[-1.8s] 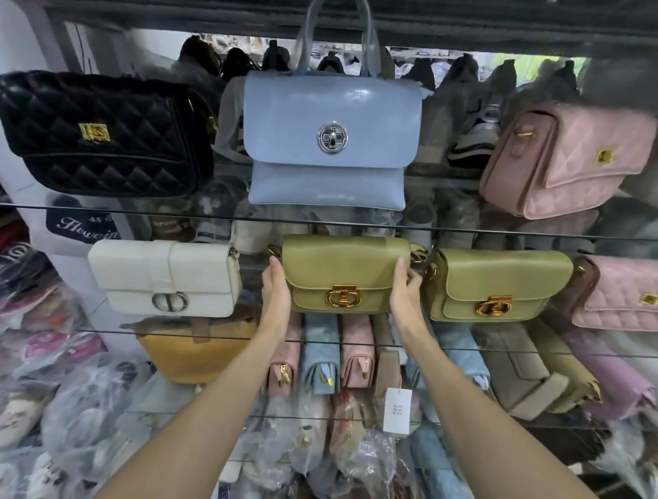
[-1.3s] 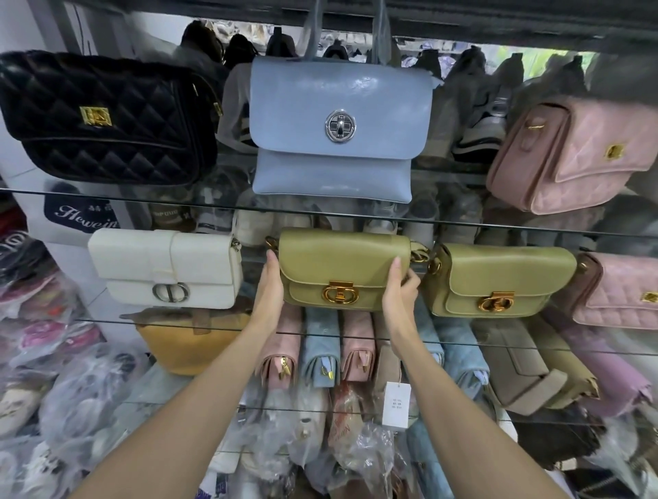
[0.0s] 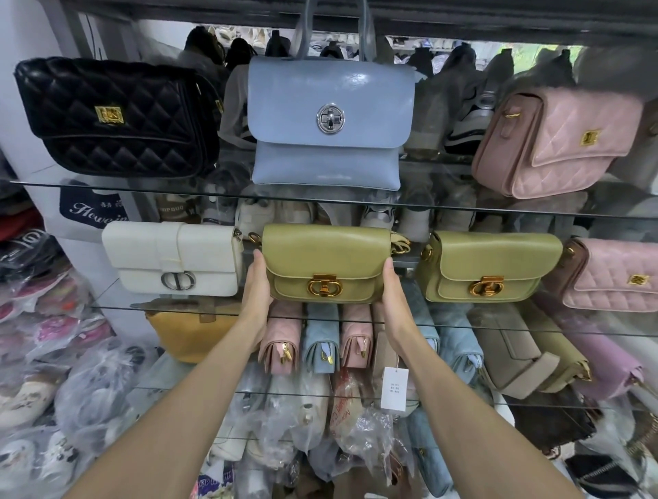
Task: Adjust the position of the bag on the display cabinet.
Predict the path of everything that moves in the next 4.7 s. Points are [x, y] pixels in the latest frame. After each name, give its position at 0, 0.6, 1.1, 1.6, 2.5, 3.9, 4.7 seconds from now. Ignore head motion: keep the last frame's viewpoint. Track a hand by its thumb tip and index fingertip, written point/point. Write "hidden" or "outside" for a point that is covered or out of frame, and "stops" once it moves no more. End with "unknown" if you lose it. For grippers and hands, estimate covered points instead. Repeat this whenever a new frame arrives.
large pink quilted bag with gold clasp: [565, 142] [565, 142] [565, 142] [565, 142] [567, 141] [514, 144] [517, 145]
left hand: [255, 251]/[263, 252] [245, 270]/[246, 278] [322, 260]/[339, 264] [458, 192]/[480, 202] [566, 82]/[496, 103] [461, 97]/[444, 110] [448, 100]/[462, 114]
right hand: [387, 256]/[380, 262] [395, 260]/[387, 274] [435, 274]/[420, 268] [605, 192]/[586, 192] outside/[591, 127] [602, 130]/[576, 147] [635, 113]/[570, 140]

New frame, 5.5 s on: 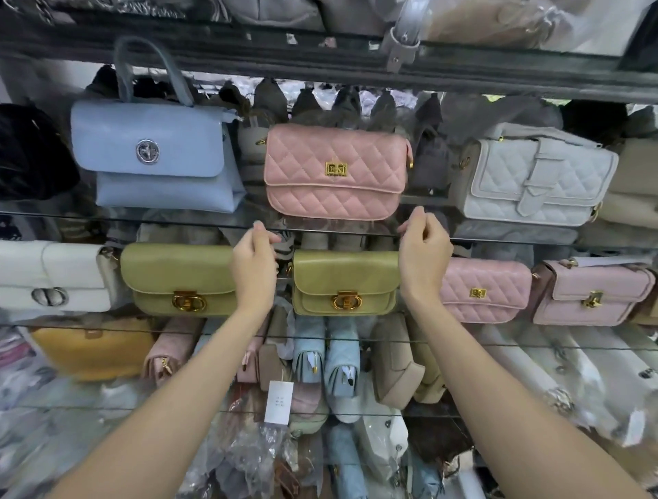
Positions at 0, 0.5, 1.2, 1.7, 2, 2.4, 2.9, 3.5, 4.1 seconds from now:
olive green flap bag with gold clasp: [345, 282] [346, 281] [339, 284] [332, 285] stops
left hand: [258, 228]/[280, 246] [273, 262]/[282, 270] [271, 258]/[277, 268] [271, 260]/[274, 266] [275, 265]/[272, 271] [262, 203]/[276, 228] [261, 130]/[263, 145] [272, 134]/[275, 146] [286, 140]/[277, 146]
right hand: [421, 216]/[399, 240] [406, 268]/[402, 273] [398, 272]/[392, 285] [392, 275]/[389, 287] [389, 278]/[386, 288] [379, 236]/[374, 255] [399, 158]/[405, 160] [400, 156]/[409, 157] [399, 165]/[411, 158]

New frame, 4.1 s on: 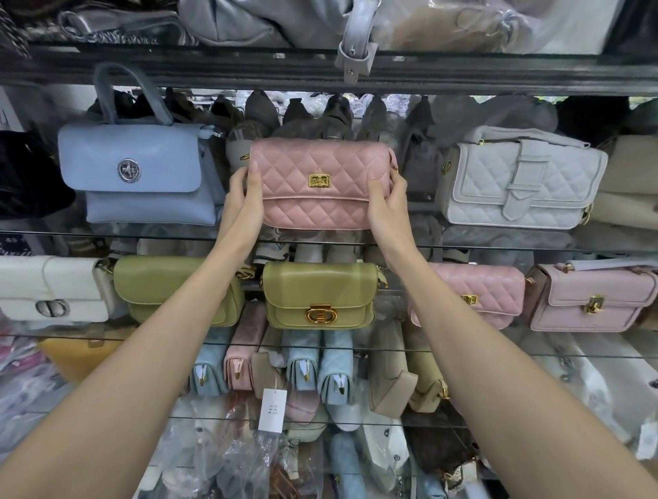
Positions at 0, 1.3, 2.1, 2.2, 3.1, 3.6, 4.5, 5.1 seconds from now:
large pink quilted bag with gold clasp: [320, 184] [303, 184] stops
white quilted bag with top handle: [524, 184] [521, 184] [503, 186] [495, 187] [497, 186] stops
left hand: [252, 157]/[254, 160] [466, 153]/[453, 167] [455, 148]/[415, 158] [448, 148]/[408, 157] [440, 159]/[418, 160] [444, 227]/[445, 231] [408, 271]/[397, 279] [403, 284]/[409, 288]
right hand: [372, 175]/[389, 167] [609, 182]/[607, 188] [577, 164]/[559, 187] [569, 164]/[548, 185] [572, 177]/[557, 186] [604, 235]/[594, 232] [519, 283]/[508, 291] [513, 288]/[502, 295]

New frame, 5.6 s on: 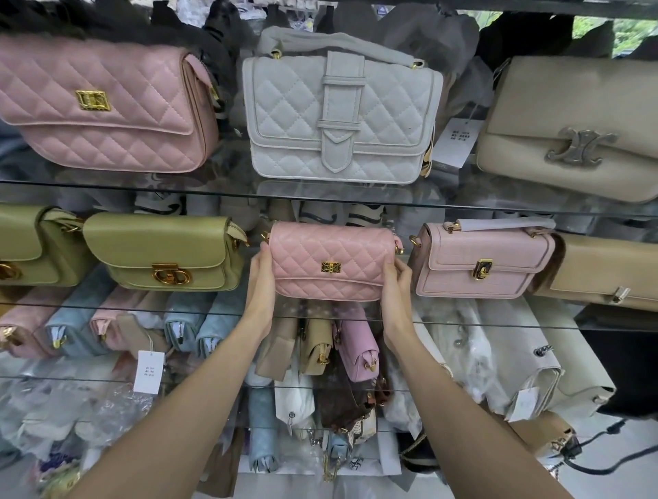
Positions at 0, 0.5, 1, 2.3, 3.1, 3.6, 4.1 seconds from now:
small pink quilted bag with gold clasp: [330, 262] [331, 262] [330, 263] [314, 260] stops
left hand: [265, 240]/[273, 245] [267, 244]/[277, 248] [267, 243]/[276, 247] [531, 141]/[532, 148] [516, 74]/[468, 100] [501, 84]/[486, 101] [525, 109]/[491, 105]
right hand: [389, 255]/[387, 257] [390, 256]/[387, 258] [388, 259]/[385, 259] outside/[652, 168] outside [649, 136]/outside [642, 122]/[647, 126]

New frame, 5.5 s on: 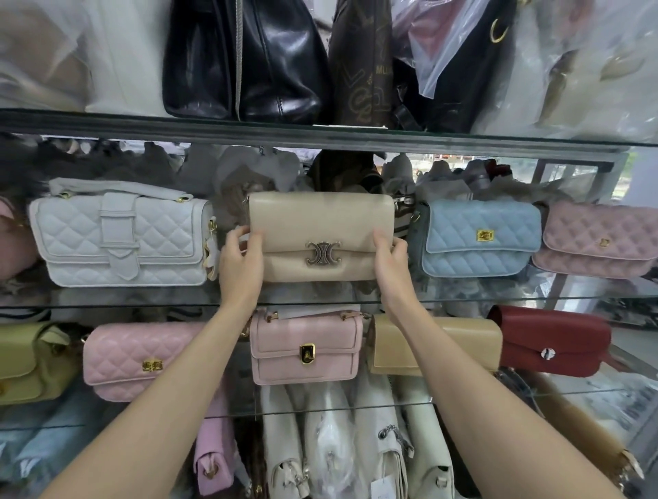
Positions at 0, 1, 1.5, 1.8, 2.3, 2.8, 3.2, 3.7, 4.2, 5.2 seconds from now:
pale pink bag with top handle: [306, 348] [306, 348] [306, 348] [306, 348] [307, 345] [306, 347] [312, 355] [312, 355] [315, 356] [326, 356]
left hand: [254, 230]/[252, 225] [251, 231]/[253, 227] [240, 256]/[242, 256] [249, 343]/[254, 344] [240, 329]/[249, 334] [241, 332]/[242, 333] [254, 335]/[254, 343] [259, 335]/[256, 338] [254, 355]/[249, 357] [406, 334]/[374, 331]
right hand: [378, 231]/[381, 238] [373, 236]/[380, 239] [397, 262]/[394, 260] [379, 323]/[373, 321] [367, 335]/[355, 335] [359, 340]/[356, 340] [361, 346]/[360, 347] [364, 343]/[361, 348] [387, 348]/[366, 358] [502, 346]/[502, 346]

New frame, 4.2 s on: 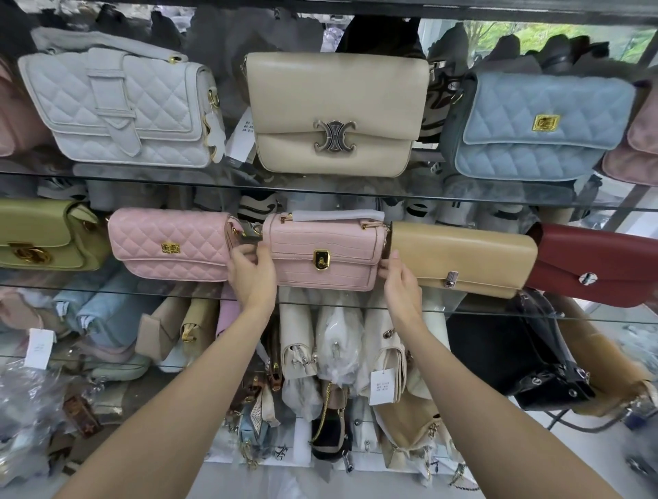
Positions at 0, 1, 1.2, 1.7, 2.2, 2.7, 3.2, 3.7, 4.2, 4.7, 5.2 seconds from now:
pale pink bag with top handle: [323, 253] [337, 252] stops
tan clutch with silver clasp: [460, 259] [462, 258] [464, 258] [474, 261] [469, 261] [470, 263] [469, 262] [477, 264] stops
left hand: [262, 246]/[258, 249] [423, 239]/[390, 236] [421, 234]/[388, 240] [409, 239]/[399, 251] [401, 248]/[393, 254] [405, 250]/[397, 256] [408, 252]/[399, 258] [420, 259]/[397, 262] [525, 113]/[510, 121] [471, 86]/[463, 106] [480, 84]/[460, 102]
right hand: [400, 252]/[378, 262] [533, 261]/[534, 263] [543, 253]/[533, 257] [551, 248]/[538, 254] [545, 253]/[534, 260] [539, 262]/[535, 267] [535, 266]/[529, 272] [556, 260]/[554, 261] [633, 140]/[632, 136] [631, 95]/[590, 123] [620, 107]/[592, 125]

